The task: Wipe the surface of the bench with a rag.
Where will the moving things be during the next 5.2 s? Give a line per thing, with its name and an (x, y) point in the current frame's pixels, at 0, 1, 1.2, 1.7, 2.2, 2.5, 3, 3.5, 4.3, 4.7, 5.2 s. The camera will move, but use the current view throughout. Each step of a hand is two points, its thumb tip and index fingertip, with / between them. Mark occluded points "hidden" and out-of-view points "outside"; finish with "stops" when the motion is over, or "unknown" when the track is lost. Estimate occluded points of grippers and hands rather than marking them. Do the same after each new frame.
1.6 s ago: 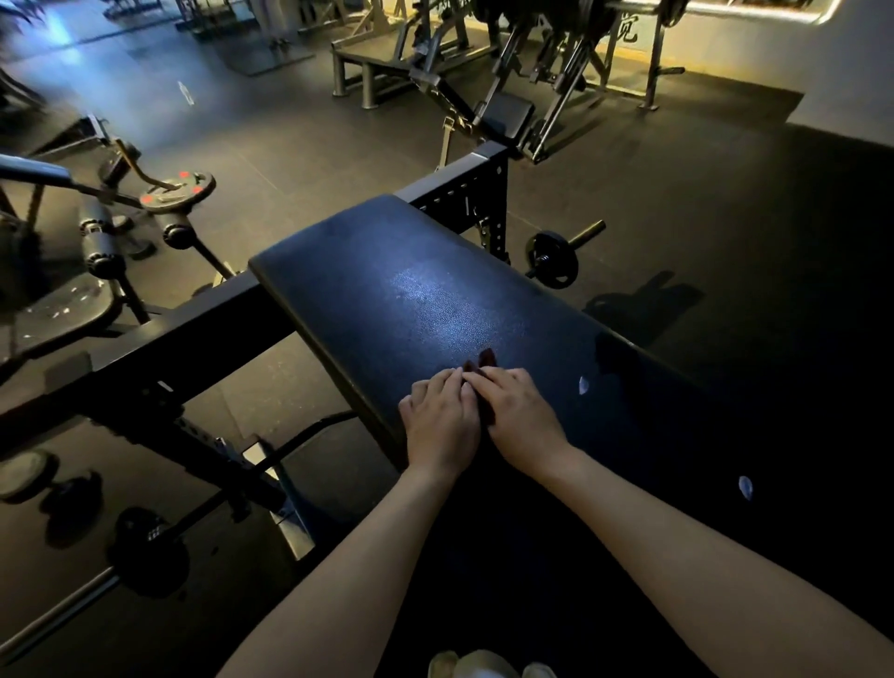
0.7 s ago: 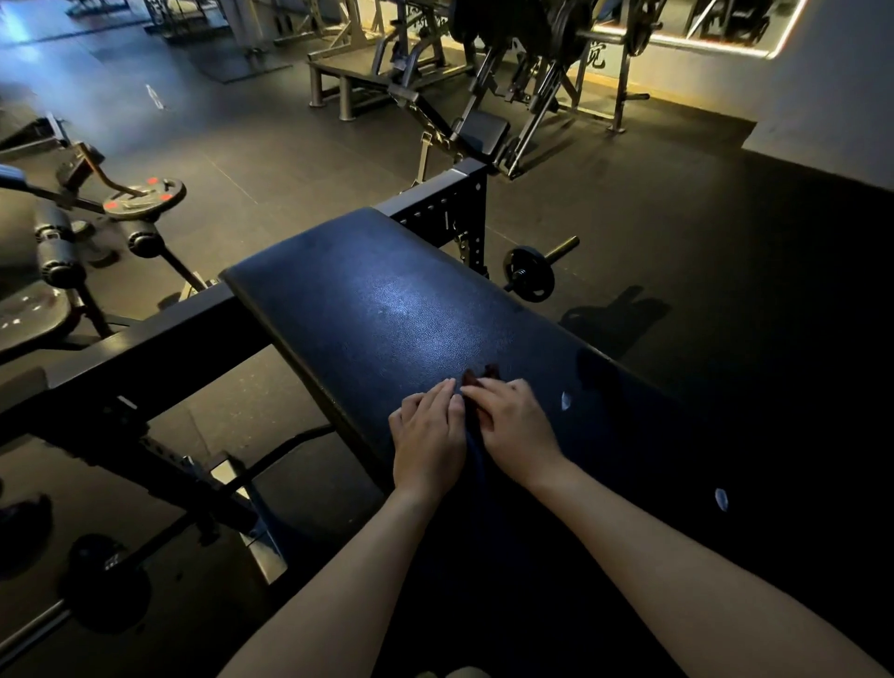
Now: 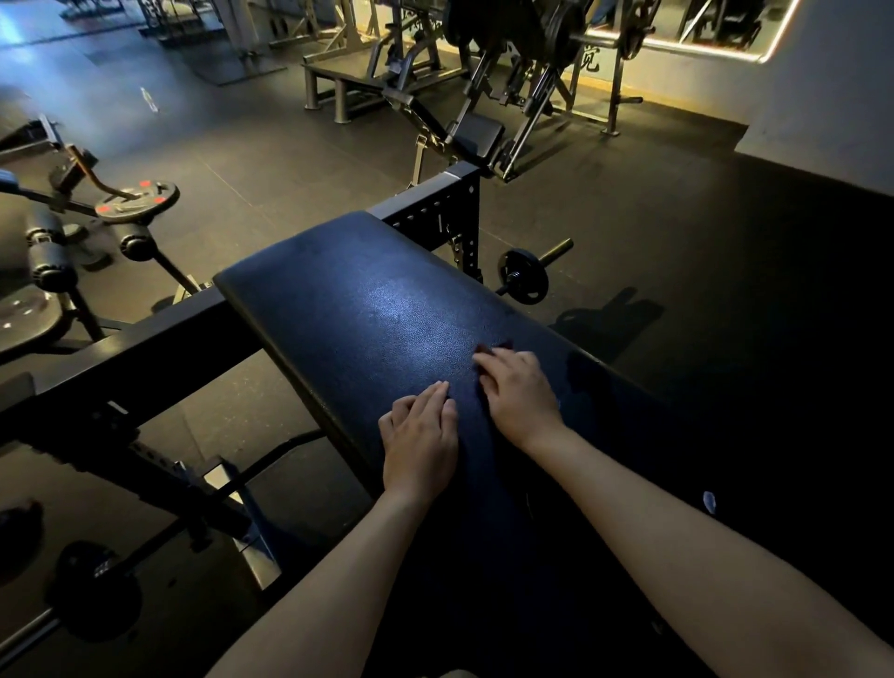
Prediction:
dark red rag: (490, 352) (513, 332) (496, 351) (501, 322) (500, 320) (542, 314) (547, 322) (575, 334) (555, 370) (578, 369) (542, 397)
left hand: (451, 401)/(444, 382) (476, 362)/(474, 349) (470, 353)/(472, 339) (481, 339)/(479, 326) (487, 336)/(484, 327) (497, 349)/(493, 335) (505, 357)/(499, 344) (513, 364)/(511, 351) (496, 416)/(492, 397) (493, 435)/(489, 413) (483, 445)/(479, 425)
right hand: (483, 378)/(476, 360) (514, 352)/(511, 331) (489, 375)/(476, 360) (504, 339)/(493, 332) (489, 346)/(482, 337) (534, 330)/(535, 312) (535, 343)/(532, 334) (571, 345)/(574, 327) (541, 396)/(540, 369) (558, 393)/(555, 368) (539, 422)/(530, 402)

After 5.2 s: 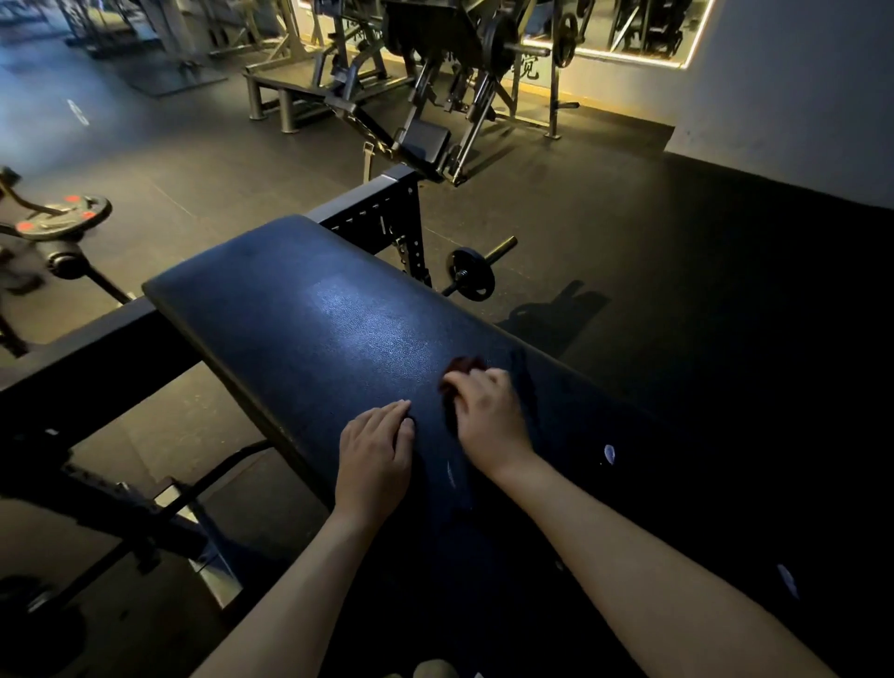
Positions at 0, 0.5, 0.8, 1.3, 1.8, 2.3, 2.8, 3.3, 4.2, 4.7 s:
dark red rag: (460, 373) (431, 391) (437, 388) (441, 389) (439, 392) (419, 405) (332, 441) (326, 442) (321, 444) (338, 464)
left hand: (405, 422)/(406, 406) (405, 420)/(405, 405) (405, 421)/(406, 404) (404, 421)/(405, 405) (400, 420)/(400, 404) (371, 456)/(368, 432) (330, 471)/(333, 437) (298, 452)/(291, 419) (315, 472)/(318, 444) (327, 481)/(322, 453)
right hand: (457, 397)/(450, 380) (438, 416)/(427, 394) (442, 405)/(438, 379) (444, 418)/(448, 385) (445, 417)/(441, 388) (419, 425)/(415, 397) (333, 464)/(323, 438) (356, 499)/(357, 471) (336, 494)/(335, 468) (362, 523)/(360, 493)

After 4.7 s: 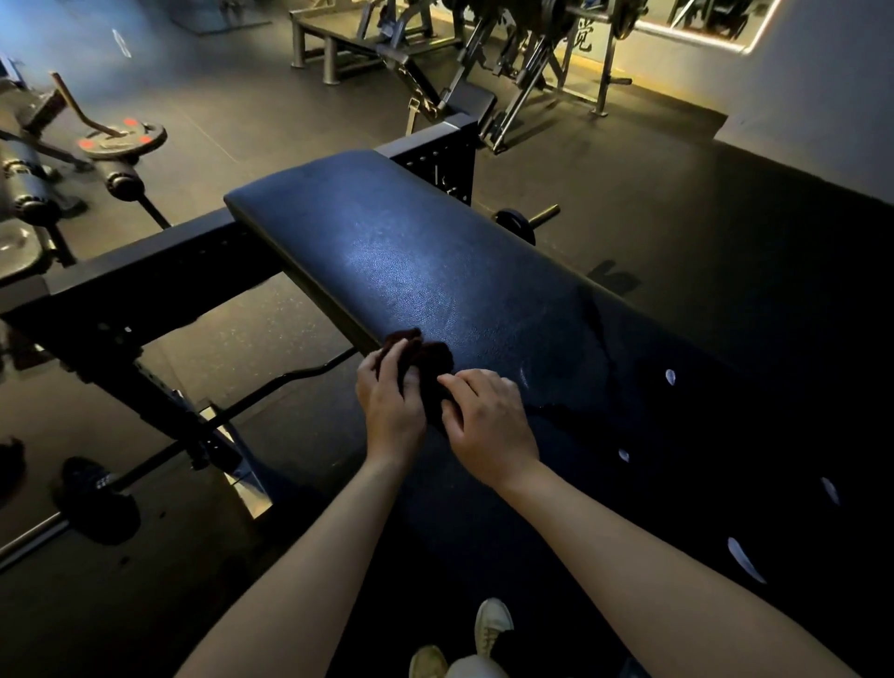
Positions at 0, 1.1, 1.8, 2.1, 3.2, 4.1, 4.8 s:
dark red rag: (423, 358) (467, 391) (499, 421) (478, 398) (501, 428) (538, 458) (524, 390)
left hand: (413, 370)/(409, 347) (460, 413)/(463, 384) (497, 446)/(498, 417) (469, 412)/(466, 390) (510, 458)/(516, 431) (526, 471)/(514, 445) (495, 424)/(486, 400)
right hand: (448, 403)/(444, 382) (496, 435)/(493, 419) (533, 458)/(527, 428) (528, 451)/(518, 421) (537, 441)/(523, 419) (566, 478)/(549, 444) (510, 405)/(525, 364)

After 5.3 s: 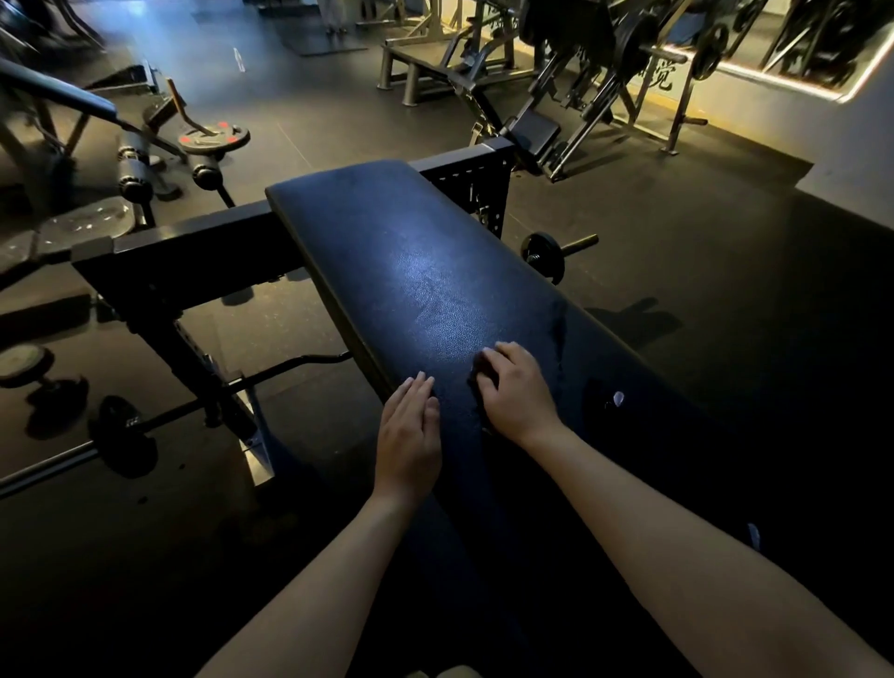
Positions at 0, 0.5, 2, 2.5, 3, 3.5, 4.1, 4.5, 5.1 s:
dark red rag: (483, 369) (481, 372) (495, 380) (531, 369) (549, 354) (538, 334) (558, 303) (551, 290) (548, 323)
left hand: (430, 400)/(429, 379) (439, 400)/(434, 380) (437, 402)/(431, 384) (485, 386)/(479, 366) (500, 375)/(496, 356) (516, 341)/(512, 329) (529, 307)/(526, 297) (527, 296)/(525, 288) (540, 325)/(541, 319)
right hand: (480, 376)/(484, 354) (489, 372)/(488, 358) (497, 384)/(498, 359) (539, 371)/(541, 351) (551, 357)/(557, 340) (542, 341)/(543, 325) (565, 300)/(564, 288) (557, 289)/(560, 278) (553, 327)/(551, 317)

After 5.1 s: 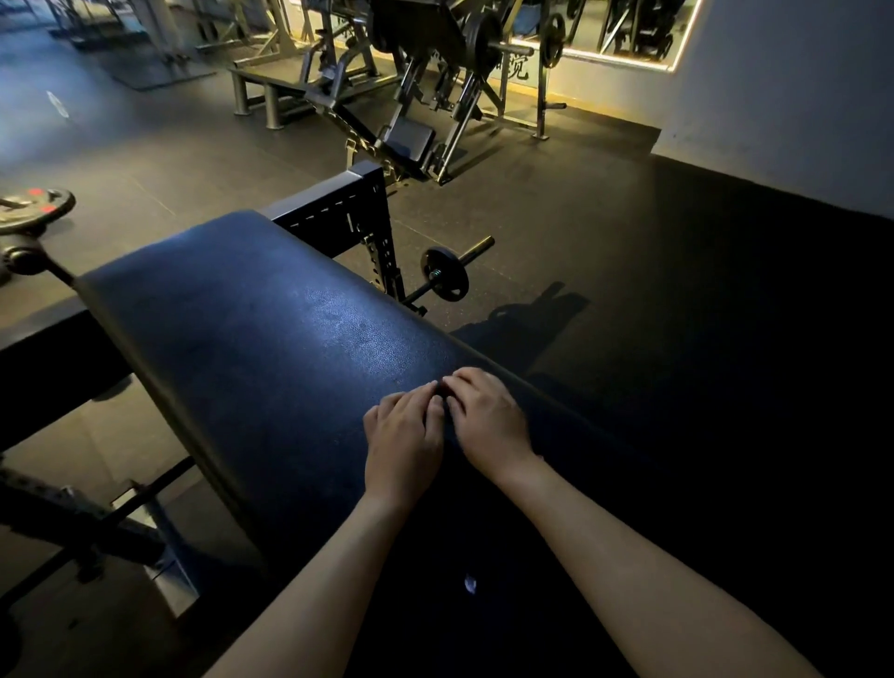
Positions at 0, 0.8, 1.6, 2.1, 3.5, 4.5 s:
dark red rag: (444, 390) (477, 396) (431, 460) (422, 468) (260, 584) (279, 535)
left hand: (434, 401)/(436, 386) (439, 434)/(438, 412) (395, 505)/(393, 480) (364, 532)/(360, 498) (212, 572)/(189, 539) (283, 544)/(276, 504)
right hand: (450, 395)/(447, 381) (483, 404)/(479, 375) (442, 471)/(432, 444) (440, 475)/(434, 448) (296, 565)/(289, 539) (318, 610)/(314, 568)

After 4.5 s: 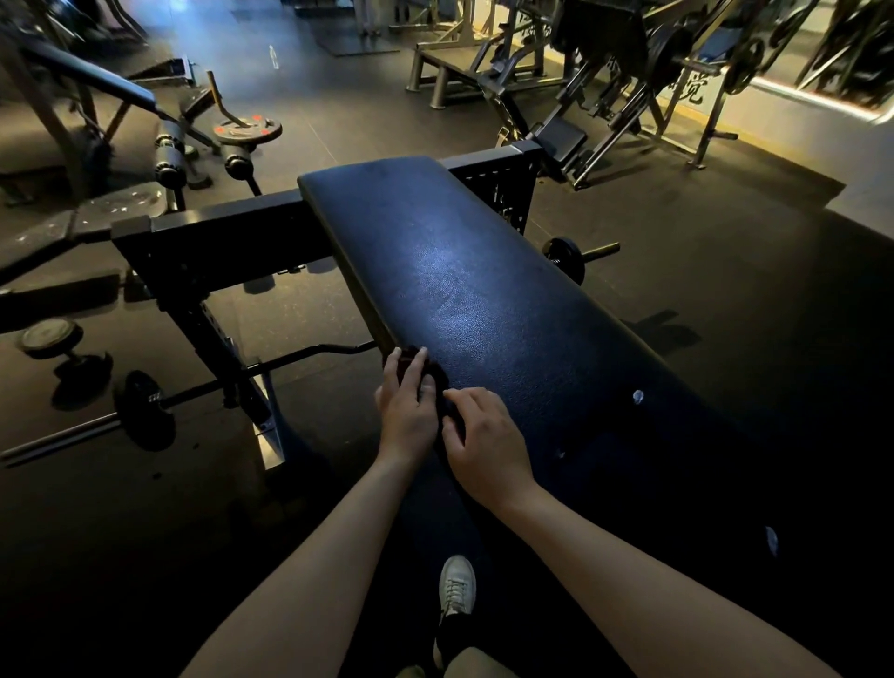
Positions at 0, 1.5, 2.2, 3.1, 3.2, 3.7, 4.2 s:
dark red rag: (425, 372) (465, 439) (475, 458) (510, 511) (517, 524) (512, 498) (512, 513)
left hand: (428, 378)/(428, 351) (472, 448)/(471, 419) (469, 457)/(470, 433) (505, 521)/(509, 490) (512, 543)/(516, 509) (505, 504)/(506, 475) (492, 509)/(495, 479)
right hand: (449, 420)/(449, 397) (511, 512)/(505, 486) (531, 545)/(525, 508) (547, 551)/(539, 511) (550, 552)/(542, 515) (544, 546)/(538, 508) (552, 548)/(543, 513)

